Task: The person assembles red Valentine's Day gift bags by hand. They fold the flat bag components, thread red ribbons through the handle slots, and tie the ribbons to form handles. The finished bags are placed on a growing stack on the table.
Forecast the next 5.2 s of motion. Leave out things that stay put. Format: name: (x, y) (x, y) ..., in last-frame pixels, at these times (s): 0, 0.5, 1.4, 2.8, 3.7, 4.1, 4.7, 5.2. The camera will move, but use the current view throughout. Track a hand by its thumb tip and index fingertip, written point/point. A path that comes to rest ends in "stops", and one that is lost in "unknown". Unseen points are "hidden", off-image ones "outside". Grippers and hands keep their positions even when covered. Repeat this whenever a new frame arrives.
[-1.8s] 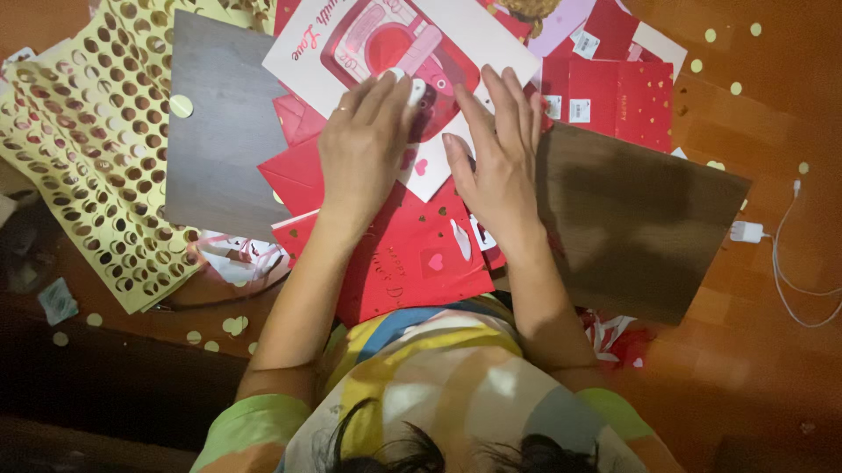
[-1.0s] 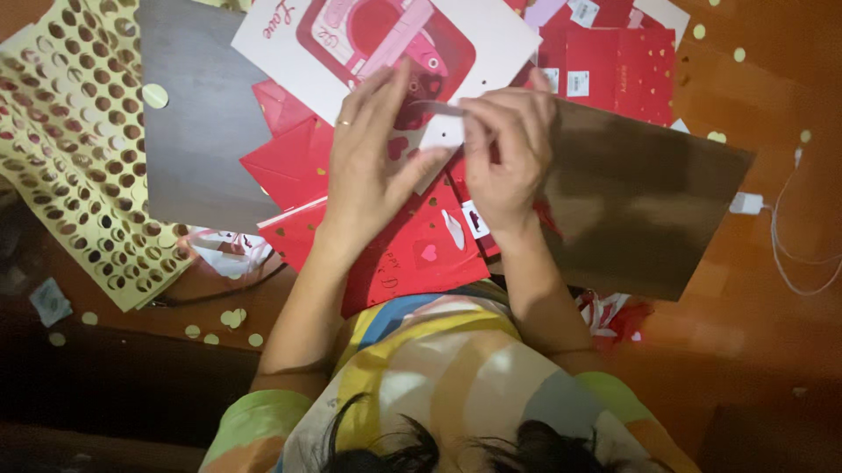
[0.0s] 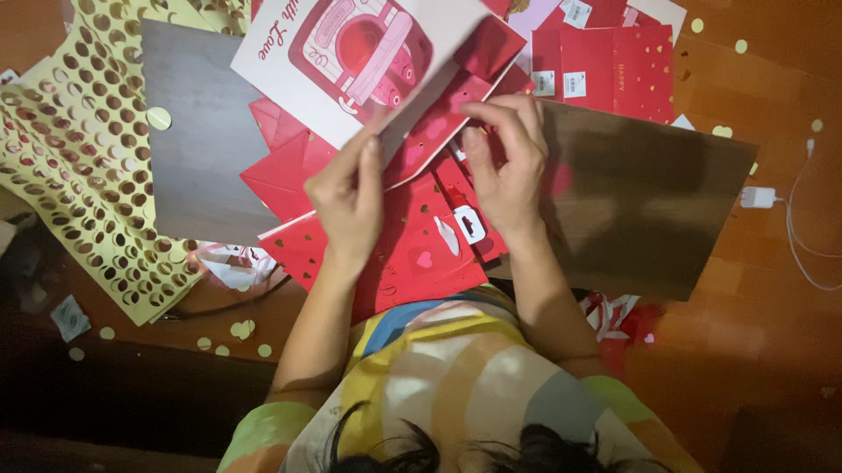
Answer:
white 'Packed with Love' gift bag: (368, 55) (422, 66) (610, 147) (619, 141) stops
red gift bag with gold hearts: (401, 250) (401, 250) (385, 215) (348, 112) (366, 99) (371, 104) (349, 107) (363, 85)
white ribbon: hidden hidden hidden (425, 97) (472, 63) (378, 54) (442, 118) (458, 91)
left hand: (372, 143)/(375, 116) (442, 193)/(452, 179) (380, 162)/(355, 142) (419, 98)/(416, 88) (460, 59)/(459, 52) (345, 32)/(337, 16) (452, 113)/(444, 71) (466, 66)/(457, 63)
right hand: (466, 126)/(468, 108) (525, 114)/(527, 105) (695, 189)/(722, 172) (421, 125)/(437, 94) (486, 91)/(489, 64) (473, 109)/(466, 101) (471, 110)/(472, 81) (481, 122)/(495, 92)

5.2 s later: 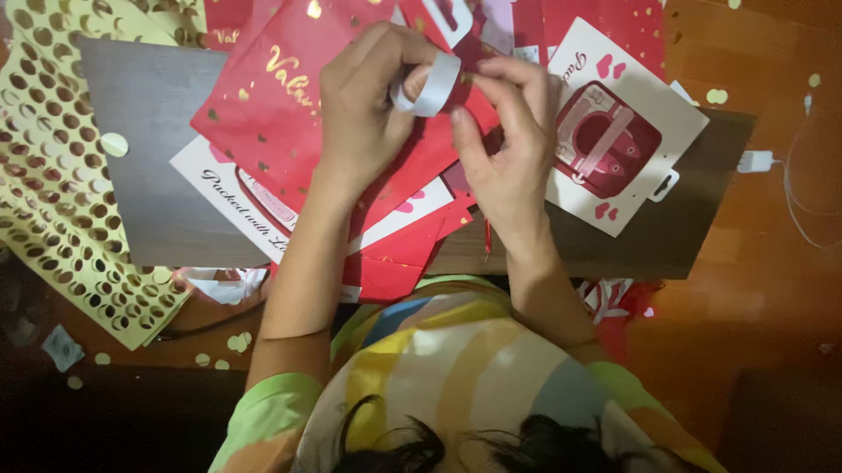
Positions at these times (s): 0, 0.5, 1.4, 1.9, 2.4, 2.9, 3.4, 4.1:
red gift bag with gold hearts: (322, 99) (320, 100) (324, 112) (320, 113) (330, 110) (330, 110) (335, 110) (338, 108)
white ribbon: (432, 87) (351, 115) (379, 139) (374, 142) (382, 146) (375, 137) (379, 77) (353, 157)
left hand: (438, 59)/(428, 57) (395, 96)/(384, 105) (418, 124)/(405, 121) (415, 121)/(404, 122) (424, 124)/(413, 126) (409, 112)/(397, 115) (370, 88)/(346, 66) (306, 69)/(309, 66)
right hand: (461, 116)/(472, 84) (437, 160)/(429, 132) (445, 118)/(451, 110) (452, 117)/(452, 104) (462, 115)/(471, 99) (468, 93)/(477, 83) (454, 84)/(466, 42) (420, 131)/(413, 111)

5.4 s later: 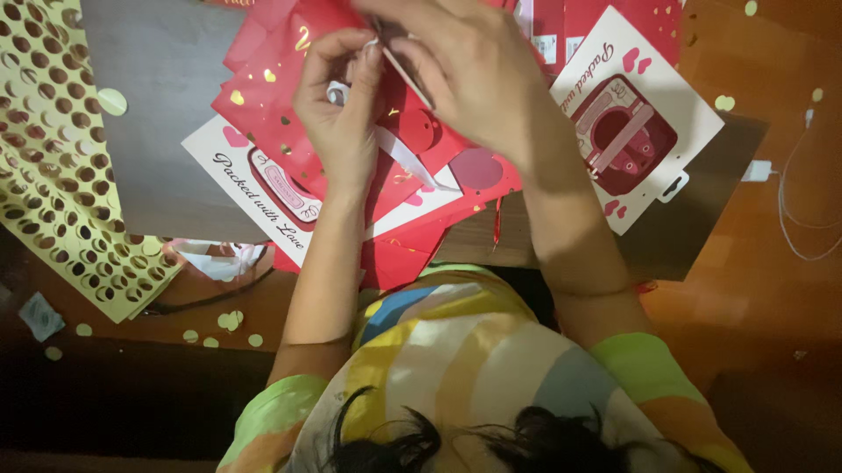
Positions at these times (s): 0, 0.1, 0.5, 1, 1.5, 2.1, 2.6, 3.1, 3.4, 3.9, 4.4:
red gift bag with gold hearts: (322, 85) (323, 83) (323, 78) (323, 75) (325, 75) (365, 47) (578, 31) (409, 75) (407, 76) (391, 68) (385, 74)
white ribbon: (397, 151) (398, 151) (402, 152) (401, 153) (400, 153) (409, 114) (302, 274) stops
red ribbon: hidden hidden hidden hidden hidden hidden hidden (504, 101) (511, 94) (485, 85) (427, 124)
left hand: (374, 54)/(366, 45) (368, 50)/(357, 41) (375, 52)/(367, 45) (370, 61)/(362, 57) (361, 57)/(351, 52) (443, 145)/(404, 91) (399, 106)/(355, 63) (346, 90)/(346, 72) (513, 128)/(488, 94) (474, 116)/(461, 115) (367, 92)/(357, 55)
right hand: (411, 45)/(376, 2) (394, 48)/(375, 17) (397, 32)/(400, 21) (401, 47)/(398, 36) (392, 42)/(397, 31) (486, 32)/(502, 74) (629, 108)/(635, 113) (493, 120)/(492, 94) (516, 109)/(508, 85) (497, 103)/(532, 34) (490, 100)/(507, 42)

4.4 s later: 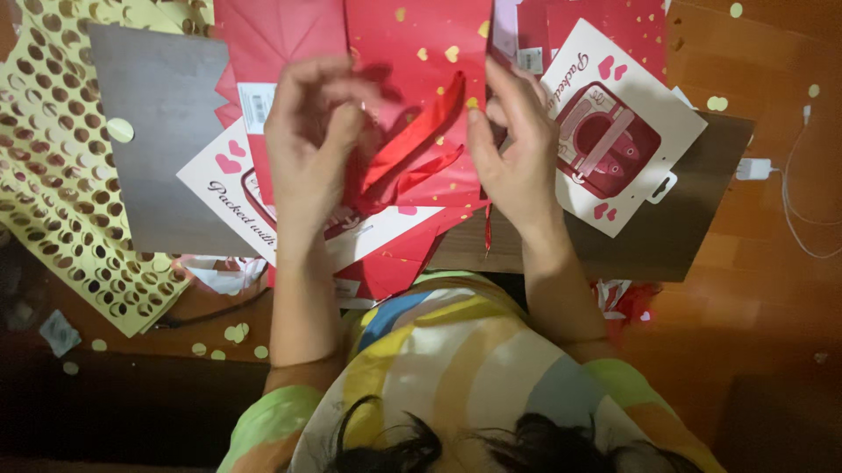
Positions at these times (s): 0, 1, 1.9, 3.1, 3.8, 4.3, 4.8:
red gift bag with gold hearts: (375, 92) (351, 117) (351, 116) (354, 115) (358, 104) (343, 93) (340, 91)
red ribbon: (414, 138) (396, 199) (396, 188) (416, 178) (432, 154) (393, 78) (395, 78)
left hand: (355, 111)/(346, 77) (396, 104)/(384, 102) (400, 102)/(395, 96) (410, 97)/(407, 91) (434, 140)/(409, 118) (410, 117)/(396, 119) (421, 118)/(418, 101)
right hand: (477, 112)/(489, 57) (421, 102)/(422, 82) (430, 101)/(427, 89) (433, 87)/(432, 79) (471, 90)/(479, 56) (464, 113)/(451, 90) (445, 121)/(448, 111)

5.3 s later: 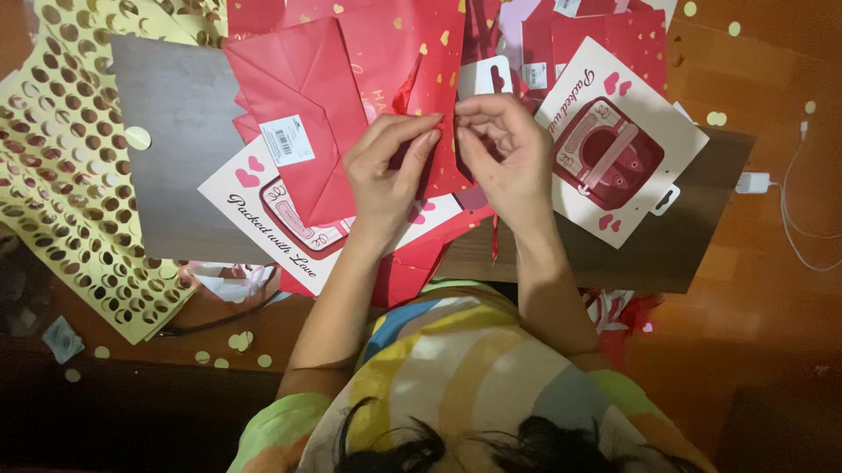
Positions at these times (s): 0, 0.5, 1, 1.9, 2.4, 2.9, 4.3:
red gift bag with gold hearts: (349, 102) (349, 103) (341, 100) (354, 101) (558, 93) (627, 127) (627, 127)
white 'Packed with Love' gift bag: (292, 218) (292, 218) (292, 218) (292, 218) (292, 218) (292, 218) (357, 149)
red ribbon: (405, 92) (404, 93) (406, 104) (401, 108) (343, 106) (337, 79) (359, 71)
white ribbon: hidden hidden hidden hidden (394, 156) (394, 156) (392, 121)
left hand: (433, 134)/(433, 116) (435, 135)/(433, 121) (417, 130)/(417, 124) (390, 119)/(383, 112) (327, 103)/(328, 106) (356, 137)/(374, 120) (370, 76)/(366, 61)
right hand: (459, 134)/(462, 112) (463, 125)/(473, 116) (448, 139)/(456, 135) (448, 135)/(456, 128) (683, 165)/(706, 131) (727, 168)/(735, 155) (440, 122)/(445, 84)

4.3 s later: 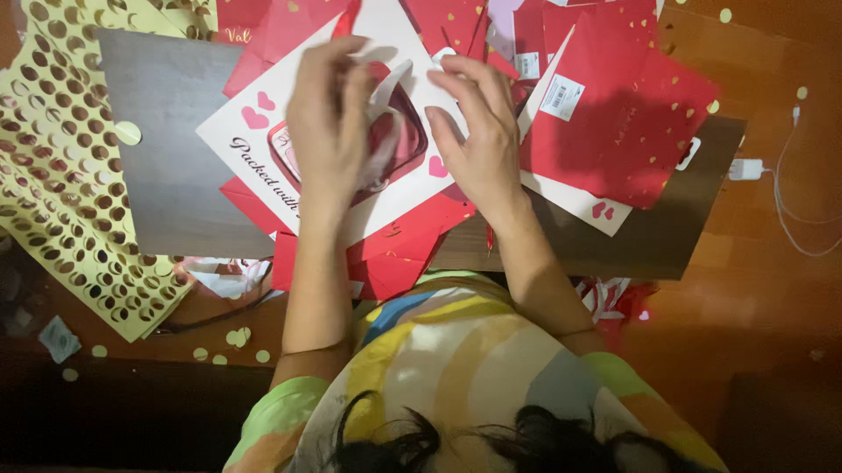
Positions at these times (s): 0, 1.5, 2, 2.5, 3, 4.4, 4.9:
white 'Packed with Love' gift bag: (349, 138) (339, 142) (337, 143) (336, 141) (366, 135) (393, 65) (670, 88)
white ribbon: (384, 112) (410, 101) (402, 99) (415, 103) (382, 122) (373, 130) (312, 68)
left hand: (362, 67)/(357, 52) (420, 101)/(407, 98) (422, 99)/(421, 85) (407, 98)/(398, 100) (365, 100)/(360, 98) (363, 128)/(359, 119) (405, 110)/(400, 85)
right hand: (433, 112)/(437, 73) (435, 97)/(441, 86) (442, 93)/(453, 91) (439, 107)/(449, 100) (461, 109)/(458, 83) (476, 148)/(469, 143) (757, 121)/(782, 88)

